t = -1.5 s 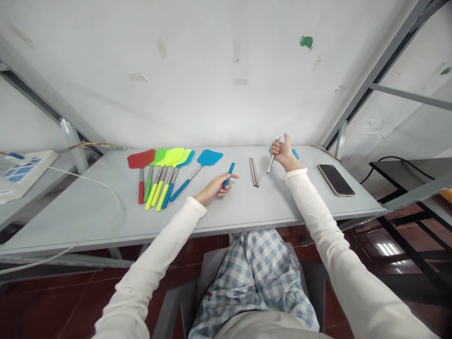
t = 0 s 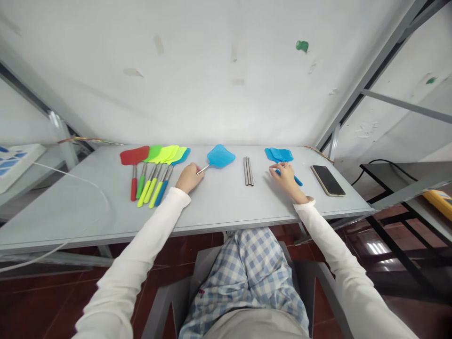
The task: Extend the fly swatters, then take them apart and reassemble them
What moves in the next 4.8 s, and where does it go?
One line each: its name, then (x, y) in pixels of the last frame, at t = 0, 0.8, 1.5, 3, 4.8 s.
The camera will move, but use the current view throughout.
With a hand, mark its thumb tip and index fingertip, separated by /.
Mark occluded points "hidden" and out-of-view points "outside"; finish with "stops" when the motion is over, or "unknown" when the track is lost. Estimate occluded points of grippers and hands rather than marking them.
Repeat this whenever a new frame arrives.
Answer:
blue handle grip: (193, 199) (224, 217) (209, 258) (247, 178) (233, 167)
blue swatter head: (220, 156) (276, 142) hidden (274, 154) (274, 154)
telescopic metal rod: (203, 169) (249, 181) (230, 215) (262, 144) (254, 171)
left hand: (204, 173)/(203, 171) (255, 176)/(256, 182) (253, 177)/(244, 182) (251, 174)/(251, 181) (236, 169)/(240, 167)
right hand: (270, 170)/(270, 168) (280, 139)/(272, 140) unknown

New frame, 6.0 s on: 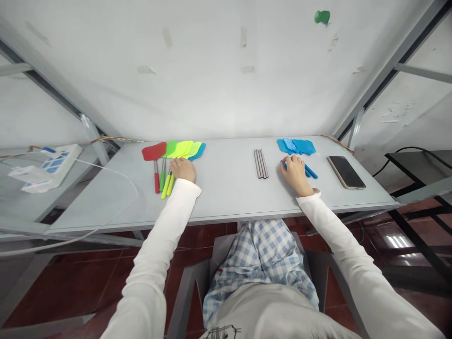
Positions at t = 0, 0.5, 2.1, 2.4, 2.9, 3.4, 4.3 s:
blue handle grip: hidden hidden (222, 191) (243, 171) (250, 173) (254, 151) (254, 154)
blue swatter head: (199, 151) (268, 136) hidden (279, 135) (275, 138) stops
telescopic metal rod: (218, 162) (250, 157) (255, 146) (247, 134) (249, 138) (273, 128) (270, 147)
left hand: (194, 164)/(190, 163) (253, 161)/(255, 156) (263, 136)/(263, 143) (254, 106)/(257, 117) (251, 123)/(251, 118) (254, 157)/(254, 160) (253, 157)/(248, 163)
right hand: (283, 164)/(283, 164) (271, 137)/(277, 139) unknown

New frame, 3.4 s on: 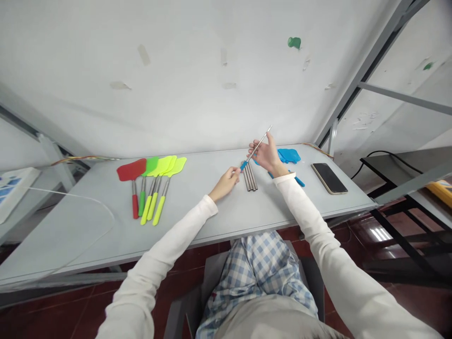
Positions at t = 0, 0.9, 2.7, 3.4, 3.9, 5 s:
blue handle grip: (242, 167) (242, 168) (227, 168) (221, 170) (241, 169) (272, 172)
yellow swatter head: (177, 166) (177, 166) (177, 166) (177, 166) (177, 166) (191, 165)
telescopic metal rod: (259, 143) (257, 160) (270, 168) (247, 174) hidden (248, 176)
telescopic metal rod: (167, 186) (167, 186) (167, 186) (167, 186) (167, 186) (182, 181)
left hand: (243, 170)/(243, 172) (242, 171)/(237, 177) (226, 169)/(234, 168) (224, 175)/(221, 168) (243, 179)/(239, 165) (184, 186)/(184, 183)
right hand: (269, 129)/(260, 143) (266, 148)/(262, 157) (262, 144)/(266, 150) (240, 176)/(244, 165) (239, 167)/(240, 168) (262, 176)/(260, 174)

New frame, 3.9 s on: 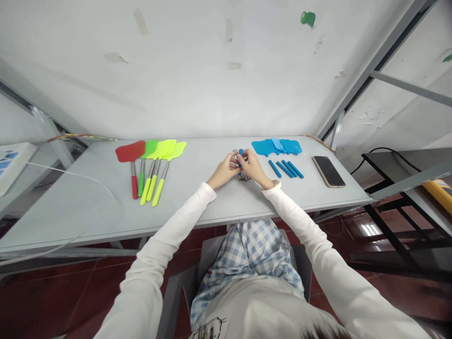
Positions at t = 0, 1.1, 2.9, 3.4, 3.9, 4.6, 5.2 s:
blue handle grip: (241, 156) (271, 162) hidden hidden hidden hidden hidden
yellow swatter head: (177, 150) (190, 149) (271, 117) (283, 129) (257, 145) stops
yellow handle grip: (158, 192) hidden (228, 216) (221, 219) (221, 218) (230, 196) (222, 147)
telescopic metal rod: (165, 170) (181, 165) (249, 168) (231, 163) (227, 166) (243, 153) (257, 133)
left hand: (242, 168)/(238, 153) (182, 171)/(182, 168) (268, 136)/(262, 146) (242, 133)/(235, 143) (232, 140)/(230, 146) (251, 142)/(249, 141) (219, 146)/(217, 150)
right hand: (239, 155)/(240, 156) (261, 165)/(260, 163) (282, 109)/(272, 118) (289, 121)/(288, 127) (258, 141)/(265, 138) (254, 110)/(250, 131) (285, 117)/(276, 122)

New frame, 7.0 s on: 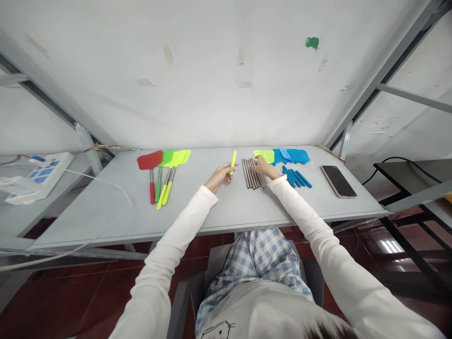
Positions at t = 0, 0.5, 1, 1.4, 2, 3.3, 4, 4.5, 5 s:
yellow swatter head: (184, 156) (184, 156) (184, 156) (184, 156) (184, 156) (205, 159) (328, 101) (256, 155) (256, 155)
yellow handle grip: (233, 162) (234, 163) (266, 163) (282, 169) hidden hidden (287, 174) stops
yellow handle grip: (167, 193) (167, 193) (167, 193) (167, 193) (167, 193) hidden (223, 208) (228, 190) (248, 185)
telescopic metal rod: (258, 173) (253, 174) hidden hidden hidden (225, 168) stops
telescopic metal rod: (173, 174) (173, 174) (173, 174) (173, 174) (173, 174) (193, 172) (243, 177) (231, 158) (251, 162)
bunch of metal rods: (250, 174) (245, 175) (237, 177) (228, 173) (212, 169) (219, 168) stops
left hand: (234, 168)/(239, 166) (233, 171)/(232, 164) (252, 176)/(254, 168) (239, 181)/(238, 176) (225, 173)/(223, 167) (195, 175)/(194, 173) (252, 170)/(248, 182) (237, 149)/(237, 153) unknown
right hand: (250, 165)/(254, 158) (245, 168)/(247, 161) (262, 154)/(260, 158) (283, 175)/(283, 165) (267, 173)/(266, 167) (267, 168)/(264, 171) (324, 110)/(309, 115) (257, 152)/(260, 150) (254, 145)/(250, 156)

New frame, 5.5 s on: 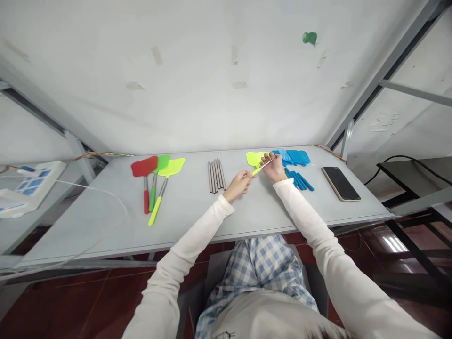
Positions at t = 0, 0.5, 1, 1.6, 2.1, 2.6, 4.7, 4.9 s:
yellow swatter head: (172, 168) (172, 168) (172, 168) (172, 168) (172, 168) (181, 170) hidden (262, 143)
yellow handle grip: (255, 173) (250, 175) (224, 186) (227, 172) (281, 174) (280, 175) hidden hidden
metal shaft with yellow grip: (159, 200) (159, 200) (159, 200) (159, 200) (163, 185) (172, 187) (242, 229) (227, 213)
telescopic metal rod: (268, 163) (269, 161) (276, 154) (222, 175) stops
left hand: (254, 172)/(255, 178) (252, 180)/(249, 184) (225, 185)/(225, 191) (232, 178)/(221, 165) (176, 189)/(166, 184) (179, 186)/(174, 188) (256, 171)/(253, 180) (239, 165)/(236, 173)
right hand: (275, 150)/(273, 156) (287, 148)/(273, 161) (284, 126)/(280, 139) (231, 166)/(229, 172) (278, 177)/(280, 169) (269, 179)/(267, 178) unknown

